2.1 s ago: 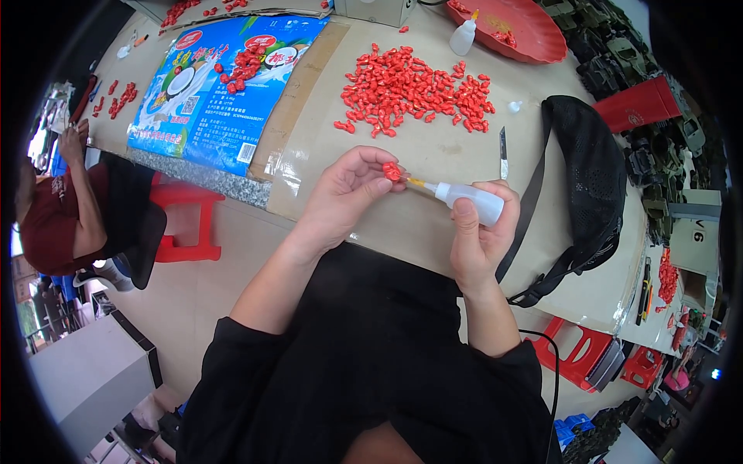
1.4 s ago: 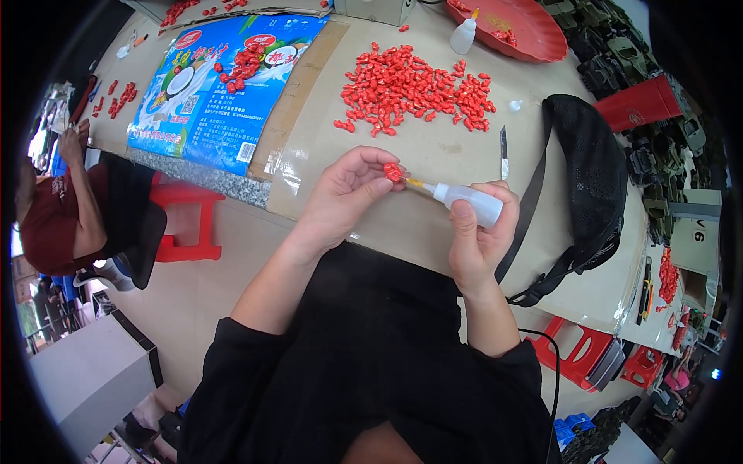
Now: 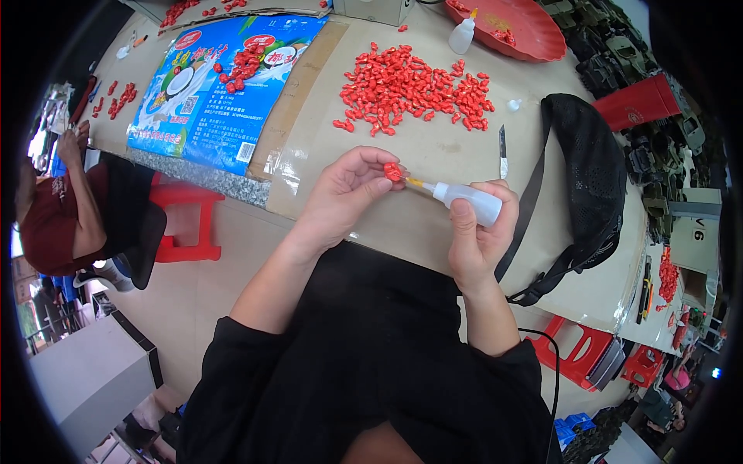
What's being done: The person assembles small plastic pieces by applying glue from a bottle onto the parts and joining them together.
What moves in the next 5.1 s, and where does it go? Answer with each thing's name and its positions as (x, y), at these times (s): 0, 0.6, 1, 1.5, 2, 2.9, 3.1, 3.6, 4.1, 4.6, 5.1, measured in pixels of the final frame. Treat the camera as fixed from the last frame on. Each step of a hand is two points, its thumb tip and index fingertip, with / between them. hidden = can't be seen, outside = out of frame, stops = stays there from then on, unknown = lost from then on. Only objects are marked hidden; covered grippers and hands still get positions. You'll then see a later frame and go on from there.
translucent glue bottle with yellow nozzle: (468, 202) (469, 204) (469, 205) (468, 206) (472, 203) (463, 199) (464, 200) (464, 200) (463, 201) (462, 202) (485, 192)
left hand: (391, 181)/(398, 161) (392, 182)/(397, 161) (392, 180)/(398, 161) (392, 183)/(398, 163) (390, 179)/(400, 159) (373, 169)/(392, 162) stops

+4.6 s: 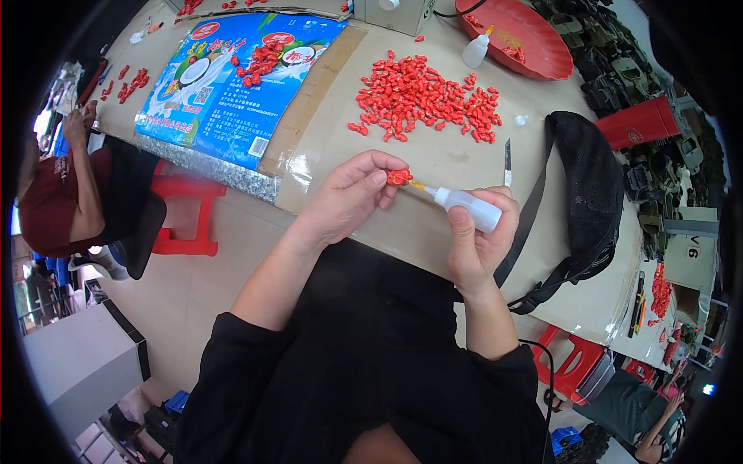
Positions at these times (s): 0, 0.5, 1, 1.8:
translucent glue bottle with yellow nozzle: (469, 209) (491, 200) (506, 178) (551, 112)
small red plastic piece assembly: (398, 176) (400, 172) (400, 170) (428, 167)
left hand: (386, 174)/(404, 169) (388, 173)/(405, 165) (390, 176)/(399, 162) (424, 171)/(426, 162)
right hand: (456, 210)/(477, 195) (484, 199)/(497, 187) (505, 183)/(509, 166) (550, 113)/(561, 104)

